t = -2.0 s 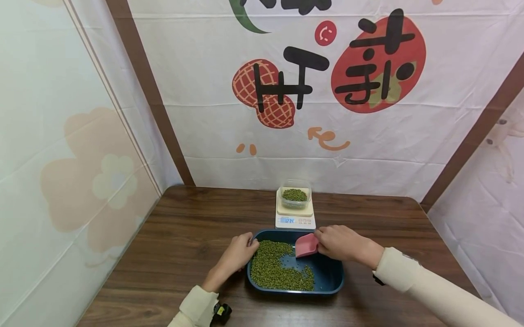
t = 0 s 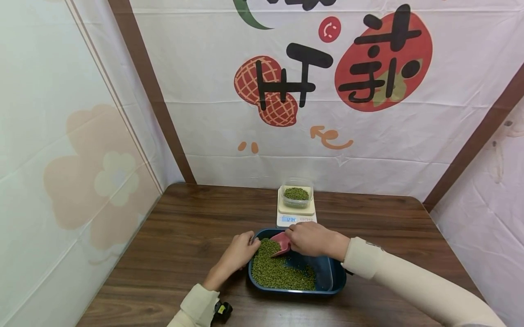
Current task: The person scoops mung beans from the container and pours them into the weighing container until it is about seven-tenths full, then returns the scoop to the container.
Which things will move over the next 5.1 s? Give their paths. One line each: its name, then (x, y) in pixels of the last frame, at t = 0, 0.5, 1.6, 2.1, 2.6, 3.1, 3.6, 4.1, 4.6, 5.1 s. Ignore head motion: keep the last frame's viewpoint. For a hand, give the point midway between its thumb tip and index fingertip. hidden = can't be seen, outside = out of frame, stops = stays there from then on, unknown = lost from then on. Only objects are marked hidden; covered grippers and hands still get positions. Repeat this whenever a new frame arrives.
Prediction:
pink plastic scoop: (281, 243) (275, 246) (273, 247) (275, 247) (278, 245) (284, 237) (289, 228) (292, 222) (294, 207) (299, 200)
right hand: (280, 242) (274, 245) (274, 247) (279, 247) (284, 245) (290, 238) (295, 231) (298, 225) (299, 211) (304, 205)

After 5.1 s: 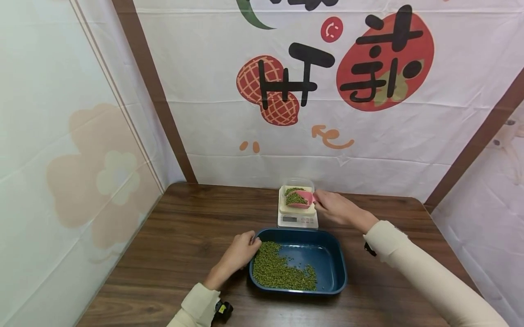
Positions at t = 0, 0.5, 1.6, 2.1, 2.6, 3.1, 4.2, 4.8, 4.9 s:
pink plastic scoop: (300, 199) (307, 192) (315, 189) (316, 188) (315, 188) (316, 187) (314, 192) (316, 209) (316, 214)
right hand: (305, 203) (308, 196) (315, 192) (316, 191) (316, 189) (317, 187) (317, 195) (321, 211) (322, 216)

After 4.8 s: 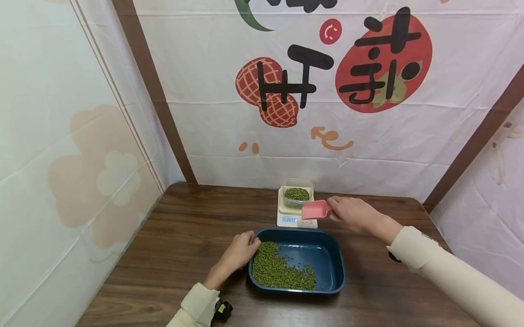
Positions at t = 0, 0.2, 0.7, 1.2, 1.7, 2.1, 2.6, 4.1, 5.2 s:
pink plastic scoop: (315, 210) (315, 215) (315, 234) (323, 247) (327, 259) (326, 266) (321, 268) (294, 267) (280, 265)
right hand: (320, 212) (321, 217) (322, 234) (326, 245) (328, 254) (325, 260) (323, 264) (296, 267) (277, 264)

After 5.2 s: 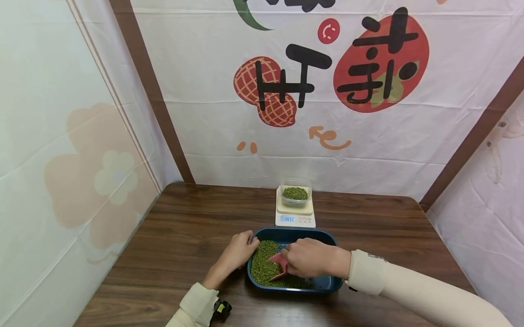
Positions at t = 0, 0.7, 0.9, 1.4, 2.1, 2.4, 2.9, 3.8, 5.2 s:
pink plastic scoop: (278, 264) (273, 264) (272, 264) (273, 265) (274, 265) (276, 264) (277, 260) (282, 250) (292, 225)
right hand: (276, 263) (272, 264) (272, 265) (273, 265) (277, 264) (279, 264) (283, 259) (290, 250) (298, 229)

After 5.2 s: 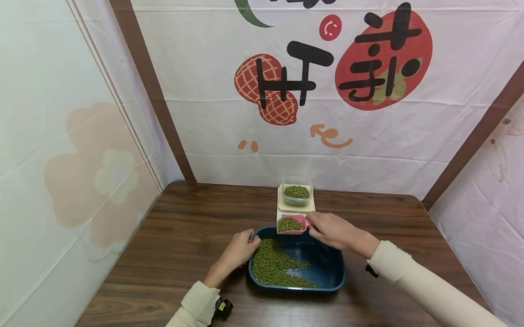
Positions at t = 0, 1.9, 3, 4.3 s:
pink plastic scoop: (293, 223) (307, 190) (310, 189) (310, 181)
right hand: (299, 228) (309, 195) (310, 193) (311, 183)

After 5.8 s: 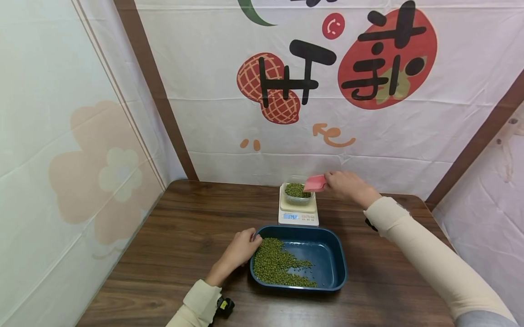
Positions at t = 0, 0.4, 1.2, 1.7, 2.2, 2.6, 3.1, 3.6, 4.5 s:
pink plastic scoop: (315, 183) (315, 189) (309, 209) (309, 226) (315, 239) (314, 245) (303, 246) (295, 245) (284, 249)
right hand: (316, 185) (316, 191) (313, 210) (314, 225) (317, 236) (315, 242) (306, 242) (295, 241) (281, 244)

